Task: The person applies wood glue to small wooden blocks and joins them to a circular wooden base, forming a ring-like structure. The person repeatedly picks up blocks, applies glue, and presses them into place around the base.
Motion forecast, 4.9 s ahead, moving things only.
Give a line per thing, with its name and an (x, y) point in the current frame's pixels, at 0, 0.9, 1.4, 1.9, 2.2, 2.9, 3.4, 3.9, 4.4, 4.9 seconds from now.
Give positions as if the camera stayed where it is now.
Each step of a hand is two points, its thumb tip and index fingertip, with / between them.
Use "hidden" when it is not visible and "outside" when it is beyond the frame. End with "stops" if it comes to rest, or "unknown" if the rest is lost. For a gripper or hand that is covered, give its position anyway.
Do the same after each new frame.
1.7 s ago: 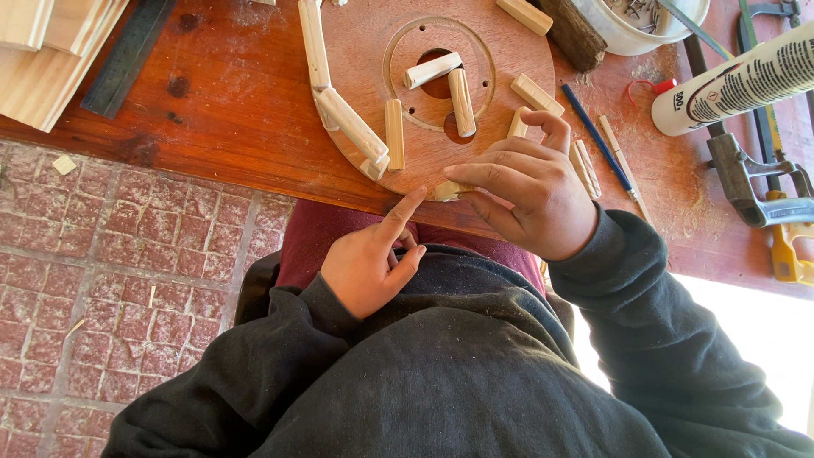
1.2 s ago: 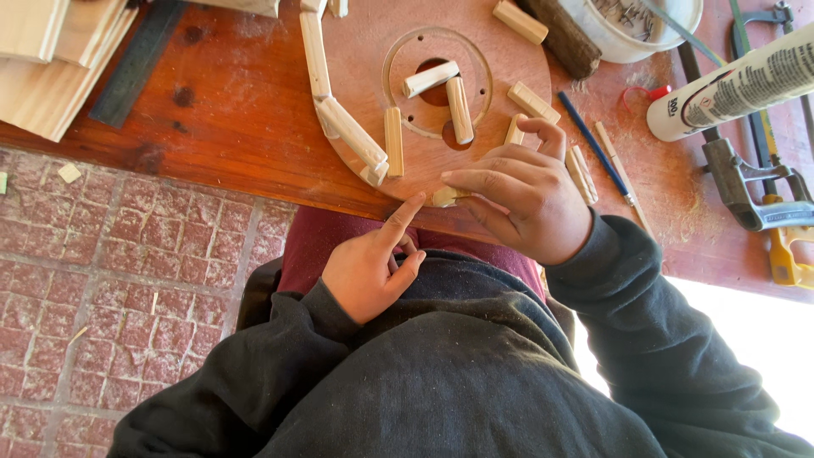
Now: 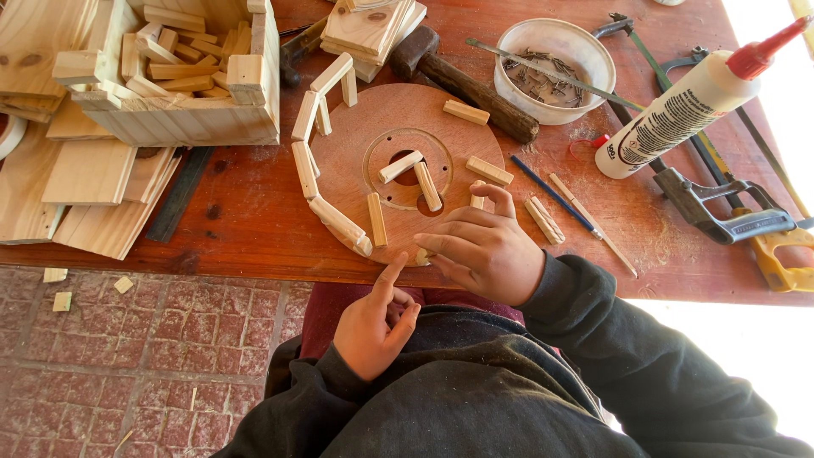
small wooden block with diagonal grain stripes: (544, 220) (544, 220) (544, 220) (544, 220) (544, 220) (544, 220) (544, 220) (544, 220) (534, 212) (547, 299)
thin pale wooden stick: (591, 224) (591, 224) (591, 224) (591, 224) (591, 224) (591, 224) (580, 205) (572, 190) (581, 226) (568, 209)
left hand: (415, 309)/(403, 255) (414, 305)/(413, 257) (414, 306)/(415, 261) (413, 306)/(412, 259) (415, 304)/(416, 263) (446, 339)/(464, 328) (486, 330)/(501, 324) (557, 253)/(586, 236) (548, 239)/(558, 234) (550, 313)/(551, 311)
right hand: (432, 253)/(414, 242) (431, 256)/(424, 246) (434, 254)/(426, 246) (435, 255)/(427, 249) (435, 251)/(429, 250) (568, 222)/(566, 220) (596, 228)/(592, 215) (584, 224)/(586, 208) (617, 232)/(621, 225) (606, 226)/(611, 230)

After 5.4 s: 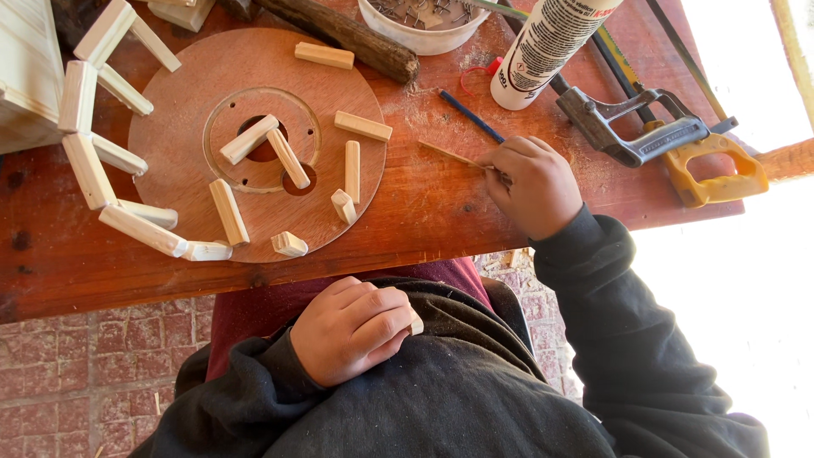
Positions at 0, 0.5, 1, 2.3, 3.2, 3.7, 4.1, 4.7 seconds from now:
small wooden block with diagonal grain stripes: (413, 322) (412, 319) (407, 320) (395, 324) (356, 333) stops
thin pale wooden stick: (454, 155) (445, 175) (454, 167) stops
left hand: (409, 323)/(409, 317) (411, 320)/(411, 314) (407, 324)/(407, 313) (392, 325)/(395, 320) (356, 331)/(352, 326) stops
right hand: (493, 167)/(479, 166) (483, 178)/(468, 177) (456, 164)/(425, 176) (434, 179)/(448, 171) (297, 215)/(306, 223) (304, 217)/(312, 225) (279, 221)/(292, 237) (279, 228)/(292, 239)

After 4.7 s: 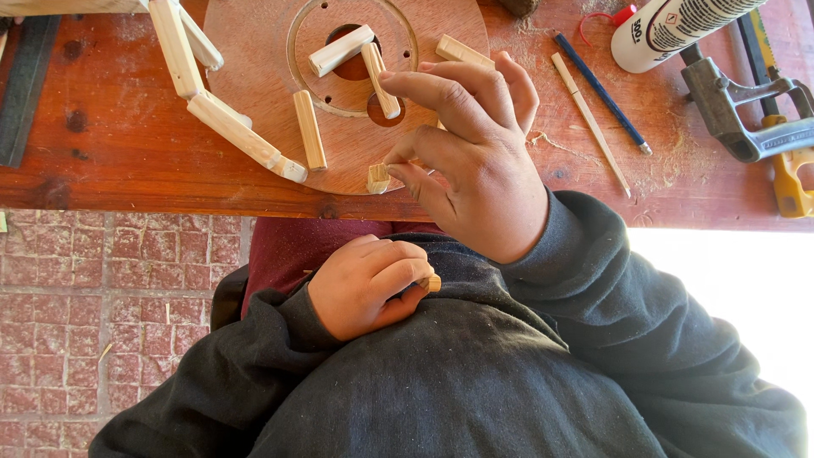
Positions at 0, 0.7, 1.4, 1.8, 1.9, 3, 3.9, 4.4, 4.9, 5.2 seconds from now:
left hand: (430, 282)/(425, 277) (425, 283)/(426, 276) (426, 280)/(430, 269) (428, 281)/(430, 270) (427, 282)/(428, 273) (428, 281)/(430, 271) (438, 283)/(441, 276) (426, 284)/(427, 278) (413, 287)/(405, 279) (418, 290)/(412, 279)
right hand: (389, 156)/(398, 171) (392, 157)/(407, 172) (403, 162)/(408, 178) (396, 173)/(412, 174) (397, 181)/(414, 177) (407, 182)/(405, 179) (544, 148)/(556, 134) (550, 130)/(565, 138) (391, 201)/(372, 198) (396, 210)/(377, 213)

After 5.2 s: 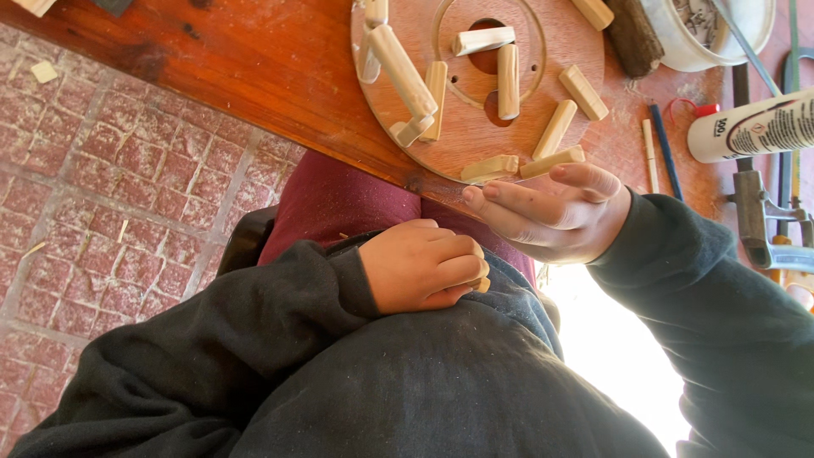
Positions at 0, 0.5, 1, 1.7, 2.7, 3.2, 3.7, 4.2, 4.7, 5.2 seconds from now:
small wooden block with diagonal grain stripes: (481, 282) (475, 282) (459, 274) (458, 272) (458, 274) (465, 250) (481, 226) (497, 229) (481, 141) (473, 143)
left hand: (473, 286)/(470, 274) (469, 281)/(465, 275) (454, 274)/(457, 266) (453, 269)/(457, 262) (452, 270)/(458, 262) (467, 264)/(474, 234) (464, 225)/(454, 197) (461, 237)/(454, 206) (429, 240)/(441, 224) (431, 241)/(441, 237)
right hand: (494, 203)/(477, 201) (521, 205)/(537, 208) (531, 169)/(526, 182) (510, 164)/(506, 175) (507, 173)/(501, 180) (520, 205)/(530, 170) (513, 264)/(528, 219) (529, 240)/(533, 222) (504, 169)/(519, 146) (491, 163)/(502, 149)

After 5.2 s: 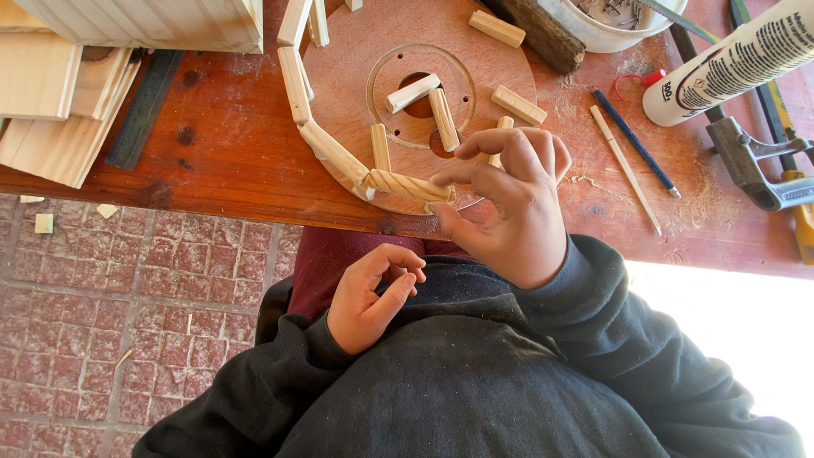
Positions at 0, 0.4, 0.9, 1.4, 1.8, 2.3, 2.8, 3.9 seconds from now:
small plain wooden block: (519, 106) (519, 106) (519, 106) (519, 106) (520, 106) (510, 172) (487, 174) (487, 175)
left hand: (411, 276)/(420, 269) (410, 276)/(421, 271) (438, 281)/(449, 281) (493, 275)/(501, 279) (489, 272)/(497, 275) (479, 274)/(487, 275) (477, 271)/(484, 275) (472, 272)/(482, 277)
right hand: (429, 199)/(434, 186) (431, 204)/(434, 182) (660, 161)/(647, 156) (659, 154)/(663, 156) (538, 134)/(537, 103) (541, 162)/(538, 141) (524, 159)/(512, 140) (516, 172)/(512, 140)

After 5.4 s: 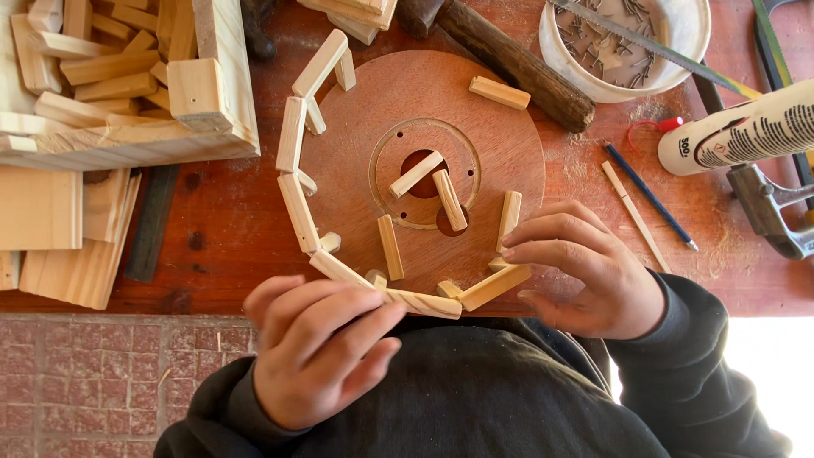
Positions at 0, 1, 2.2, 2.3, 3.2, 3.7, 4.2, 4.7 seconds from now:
left hand: (394, 340)/(399, 309) (437, 315)/(434, 292) (427, 305)/(424, 298) (427, 305)/(420, 298) (427, 305)/(419, 297) (426, 305)/(418, 294) (406, 308)/(393, 289) (409, 308)/(400, 289)
right hand: (525, 283)/(507, 257) (518, 301)/(493, 277) (520, 286)/(502, 271) (520, 287)/(502, 270) (517, 288)/(505, 272) (518, 295)/(504, 273) (515, 290)/(502, 269) (516, 288)/(503, 269)

